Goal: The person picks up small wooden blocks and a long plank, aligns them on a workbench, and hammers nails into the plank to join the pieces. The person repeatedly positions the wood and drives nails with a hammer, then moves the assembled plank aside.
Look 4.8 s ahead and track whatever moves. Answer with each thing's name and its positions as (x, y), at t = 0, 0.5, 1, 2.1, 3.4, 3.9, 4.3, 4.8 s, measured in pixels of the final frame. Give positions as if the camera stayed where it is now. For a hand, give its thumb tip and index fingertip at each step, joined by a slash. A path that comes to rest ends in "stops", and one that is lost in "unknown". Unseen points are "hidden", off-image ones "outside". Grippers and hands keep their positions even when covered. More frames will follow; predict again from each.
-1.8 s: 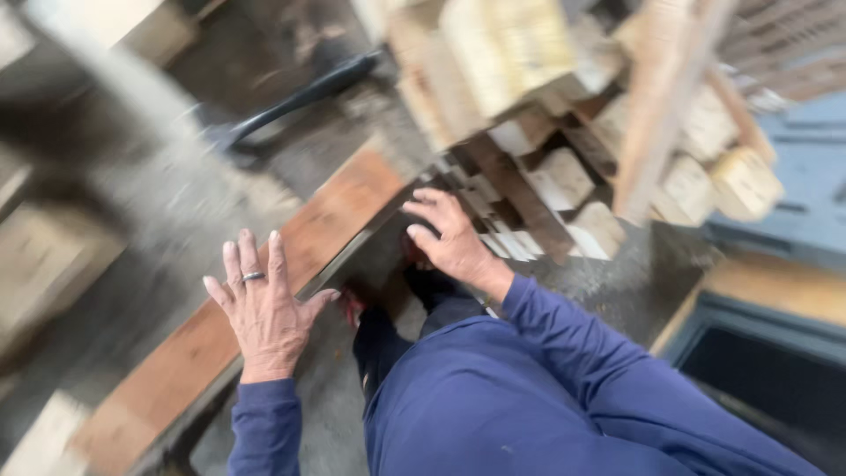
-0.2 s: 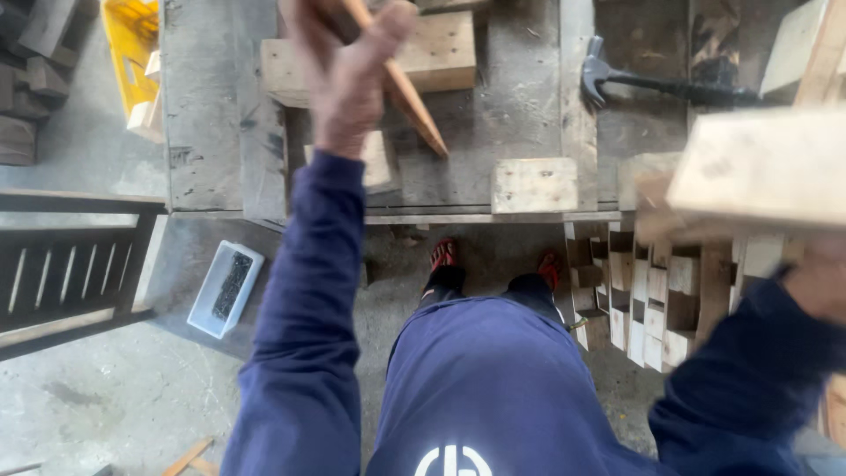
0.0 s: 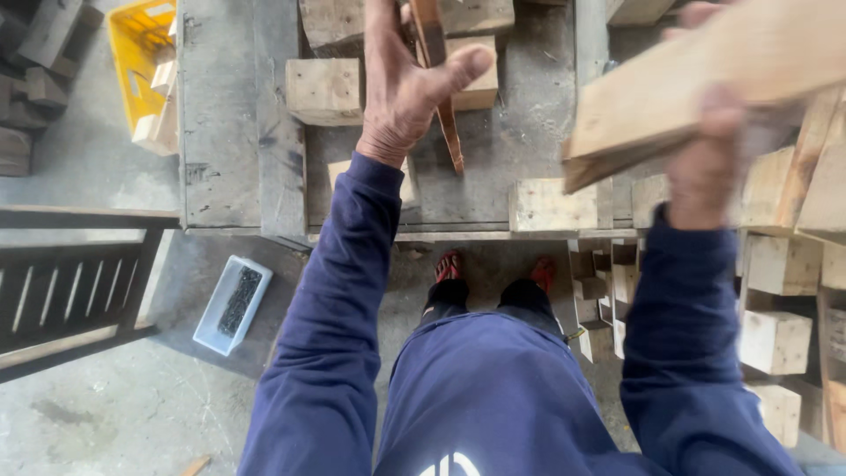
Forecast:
reddish wooden plank: (434, 66) outside outside (413, 6) outside outside outside outside
pale wooden plank: (707, 79) outside (569, 2) outside outside outside outside outside
brown wooden plank: (634, 156) (558, 23) outside (483, 114) outside outside (732, 115) outside
left hand: (489, 64)/outside (527, 116)/outside (502, 110)/outside (466, 57)/outside (528, 53)/outside (536, 40)/outside (594, 70)/outside outside
right hand: (716, 95)/(780, 8) (484, 121)/(458, 117) (457, 140)/(451, 121) (463, 129)/(478, 31) (480, 83)/outside (503, 44)/(509, 8) unknown

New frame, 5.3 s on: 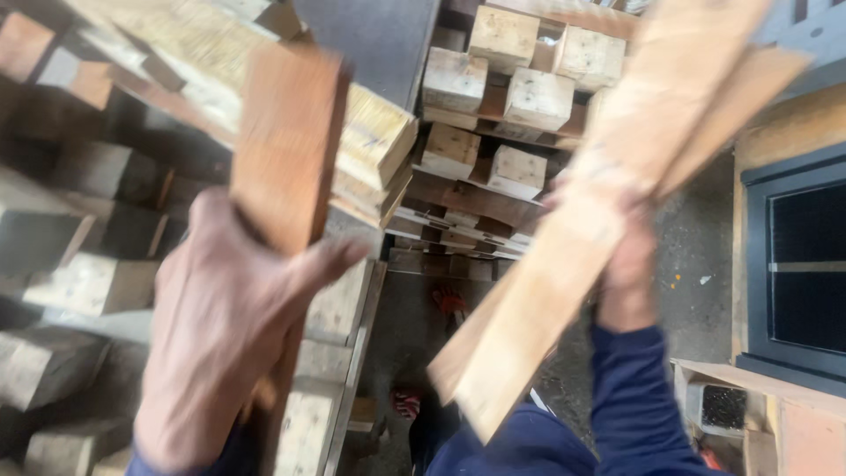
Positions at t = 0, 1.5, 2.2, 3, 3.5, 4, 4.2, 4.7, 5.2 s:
reddish wooden plank: (283, 198) (346, 423) (320, 400) (313, 408) (313, 403) (317, 395) (314, 393) (314, 360) (314, 320)
pale wooden plank: (601, 198) hidden (482, 40) (482, 40) (482, 40) hidden hidden hidden hidden
brown wooden plank: (634, 205) hidden (587, 74) stops
left hand: (348, 253)/(248, 245) (368, 341)/(292, 334) (366, 305)/(286, 292) (363, 307)/(284, 295) (361, 303)/(288, 287) (366, 298)/(298, 278) (363, 295)/(294, 276) (312, 398)/(229, 449) outside
right hand: (626, 187)/(581, 161) (380, 262)/(366, 256) (417, 157)/(390, 174) (426, 100)/(385, 115) (360, 245)/(355, 227) (363, 239)/(359, 233) (360, 239)/(356, 233) (351, 230)/(347, 221) (338, 222)/(333, 215)

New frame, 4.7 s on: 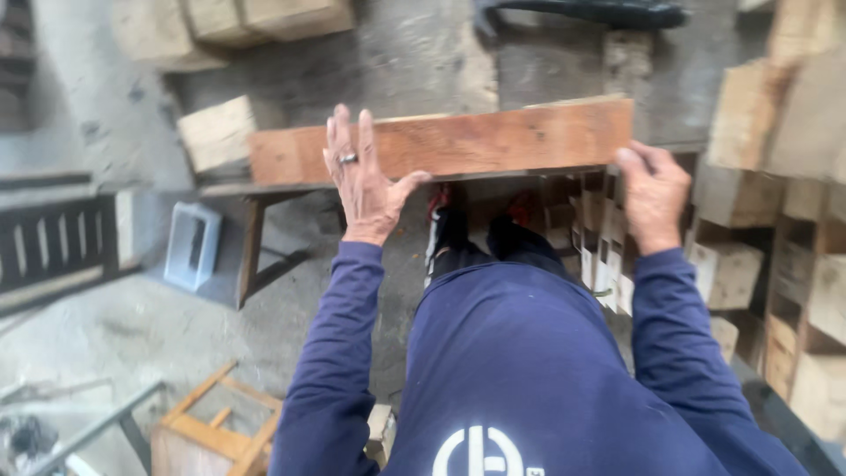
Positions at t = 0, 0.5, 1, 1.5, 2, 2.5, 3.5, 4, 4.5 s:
reddish wooden plank: (443, 145) (484, 130) (500, 146) (455, 154) (418, 157) (408, 162) (440, 75) stops
pale wooden block: (225, 132) (219, 126) (282, 143) (241, 151) stops
grayish wooden block: (575, 102) (575, 102) (575, 102) (575, 102) (608, 108) (592, 113) hidden hidden hidden
left hand: (426, 176)/(363, 118) (247, 178)/(179, 122) (269, 182)/(246, 115) (426, 187)/(417, 142) (553, 171)/(569, 120) (545, 187)/(566, 127) unknown
right hand: (624, 152)/(631, 141) (635, 135)/(640, 122) (627, 131)/(634, 118) (641, 155)/(643, 146) (603, 184)/(635, 97) (578, 188)/(603, 105) (523, 254)/(519, 236) (337, 284)/(333, 272) (238, 281)/(236, 275)

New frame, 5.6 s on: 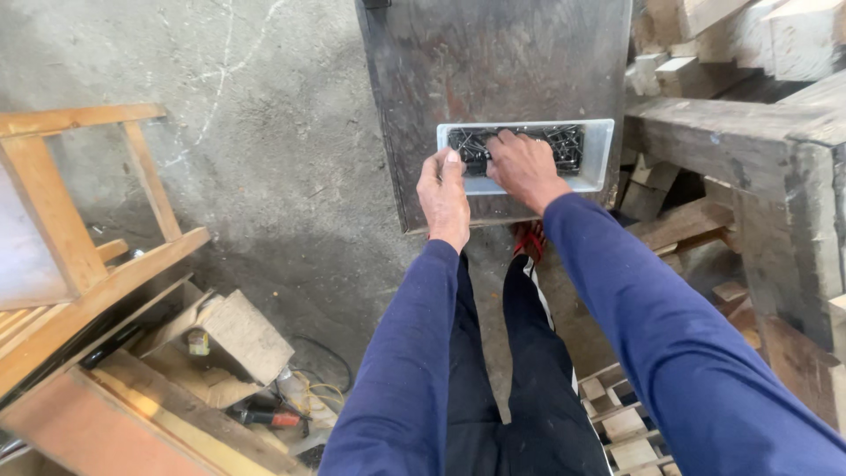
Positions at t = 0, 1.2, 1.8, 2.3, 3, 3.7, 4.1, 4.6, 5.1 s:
handful of dark nails: hidden (485, 171) (507, 192) outside outside outside outside outside outside
left hand: (453, 146)/(455, 141) (470, 128)/(485, 130) (507, 136)/(523, 149) outside outside outside outside outside outside
right hand: (477, 156)/(482, 139) (499, 152)/(513, 147) (563, 211)/(578, 167) outside outside outside outside outside outside

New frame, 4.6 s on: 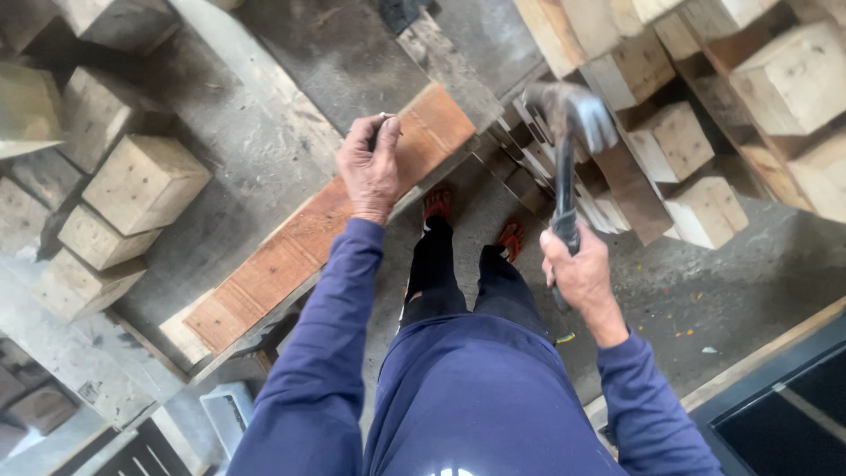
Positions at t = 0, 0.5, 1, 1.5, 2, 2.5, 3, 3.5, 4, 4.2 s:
reddish wooden plank: (330, 222) (330, 222) (330, 222) (330, 222) (322, 229) (326, 226) (317, 230) (308, 232) stops
claw hammer: (566, 192) (520, 208) (533, 209) (525, 202) (534, 220) (540, 229) (614, 214) (675, 114) (550, 160) (802, 230)
handful of dark nails: (377, 132) (429, 126) (445, 134) (450, 130) (426, 124) (403, 118) (381, 112) (377, 112) hidden hidden
left hand: (396, 123)/(394, 122) (446, 118)/(441, 113) (466, 128)/(464, 120) (464, 125)/(463, 115) (454, 158)/(402, 105) (450, 157)/(394, 106) (388, 97)/(380, 92) (376, 98)/(375, 89) (383, 90)/(368, 71) (374, 101)/(358, 77)
right hand: (542, 234)/(547, 236) (511, 252)/(517, 257) (516, 256)/(520, 257) (517, 248)/(524, 264) (527, 263)/(523, 273) (534, 272)/(529, 280) (581, 288)/(567, 270) (633, 204)/(614, 210) (578, 222)/(572, 223) outside

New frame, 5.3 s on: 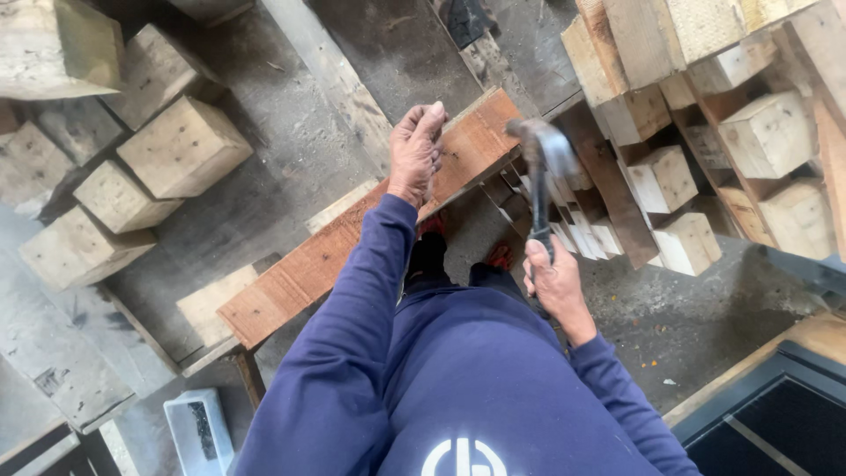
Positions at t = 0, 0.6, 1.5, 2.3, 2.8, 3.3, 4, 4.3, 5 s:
reddish wooden plank: (364, 225) (364, 225) (364, 221) (365, 225) (363, 224) (360, 223) (360, 223) (357, 215) (364, 194)
claw hammer: (539, 205) (526, 222) (706, 240) (550, 210) (723, 208) (639, 182) (575, 162) (522, 188) (354, 96)
handful of dark nails: (434, 148) (458, 139) (406, 129) (405, 141) (405, 149) (403, 140) (408, 138) (413, 130) hidden
left hand: (439, 108)/(439, 120) (468, 132)/(466, 124) (420, 115)/(409, 97) (473, 179)/(444, 161) (411, 144)/(403, 129) (412, 136)/(409, 131) (416, 131)/(413, 126) (418, 122)/(415, 117) (239, 307)/(247, 293)
right hand: (531, 242)/(529, 252) (520, 255)/(523, 271) (588, 262)/(580, 238) (549, 239)/(548, 255) (634, 243)/(610, 221) outside (569, 204)/(553, 213) (521, 225)/(521, 238) (385, 107)/(382, 79)

